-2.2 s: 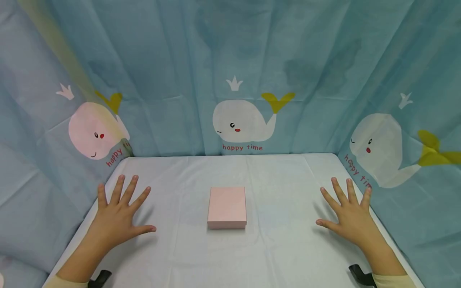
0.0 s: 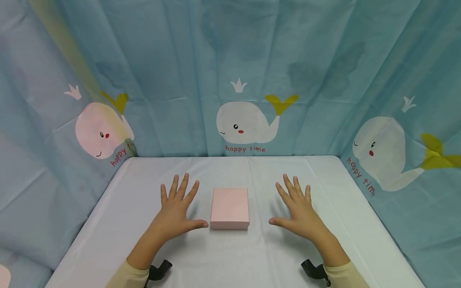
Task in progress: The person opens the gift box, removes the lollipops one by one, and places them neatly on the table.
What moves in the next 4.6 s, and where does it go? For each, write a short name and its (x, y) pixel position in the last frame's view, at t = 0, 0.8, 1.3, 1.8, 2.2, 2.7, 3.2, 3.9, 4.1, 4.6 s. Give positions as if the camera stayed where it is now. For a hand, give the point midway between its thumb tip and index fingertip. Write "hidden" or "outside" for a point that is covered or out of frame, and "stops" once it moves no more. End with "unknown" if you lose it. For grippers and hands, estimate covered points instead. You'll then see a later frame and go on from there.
left hand: (198, 205) (206, 208) (211, 216) (212, 215) stops
right hand: (269, 204) (253, 214) (247, 219) (244, 219) (244, 217) stops

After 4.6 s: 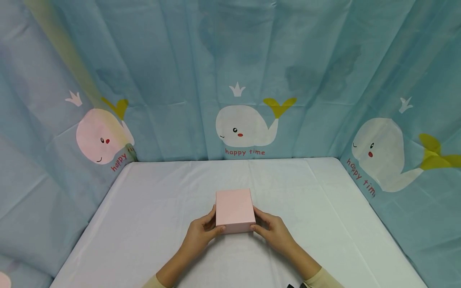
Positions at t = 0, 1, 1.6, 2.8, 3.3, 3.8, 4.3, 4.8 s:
pink gift box lid: (235, 207) (235, 206) (235, 206) (237, 190) (239, 191) (238, 195) stops
left hand: (216, 219) (215, 217) (215, 217) (213, 202) stops
right hand: (246, 219) (248, 217) (249, 217) (254, 200) stops

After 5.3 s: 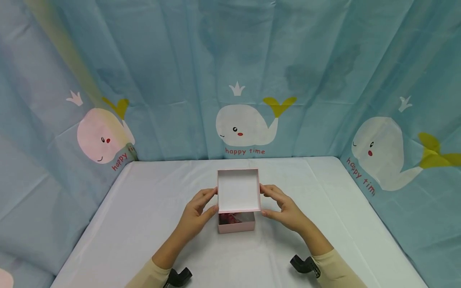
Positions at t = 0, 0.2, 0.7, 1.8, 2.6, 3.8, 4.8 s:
pink gift box lid: (238, 191) (239, 191) (239, 190) (219, 191) (181, 202) (165, 222) (165, 223)
left hand: (213, 199) (214, 202) (213, 201) (194, 202) (154, 214) (140, 235) (138, 234)
right hand: (256, 200) (256, 200) (256, 200) (235, 201) (195, 210) (176, 229) (177, 228)

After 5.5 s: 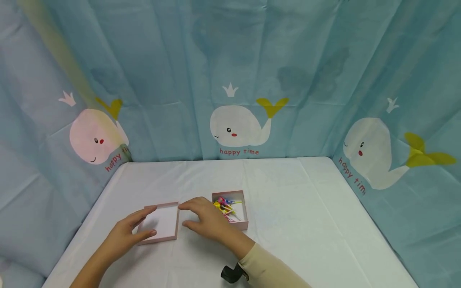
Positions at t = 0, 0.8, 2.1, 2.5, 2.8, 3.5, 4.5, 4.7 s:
left hand: (150, 220) (189, 214) (211, 213) stops
right hand: (174, 217) (199, 199) (212, 203) stops

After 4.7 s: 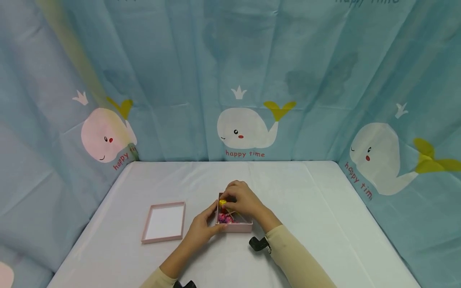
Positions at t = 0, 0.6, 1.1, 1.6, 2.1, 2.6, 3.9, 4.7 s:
yellow lollipop: (223, 203) (228, 197) (236, 191) (247, 188) (258, 185) (262, 190) (262, 195) (262, 196)
right hand: (216, 204) (222, 198) (231, 192) (242, 189) (254, 185) (258, 189) stops

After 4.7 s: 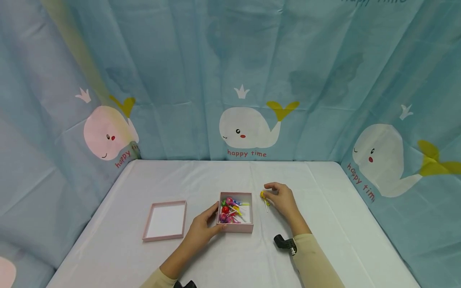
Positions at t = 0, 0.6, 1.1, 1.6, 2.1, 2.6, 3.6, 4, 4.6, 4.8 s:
right hand: (260, 192) (258, 188) (253, 185) (243, 186) (233, 190) (226, 195) (221, 203) stops

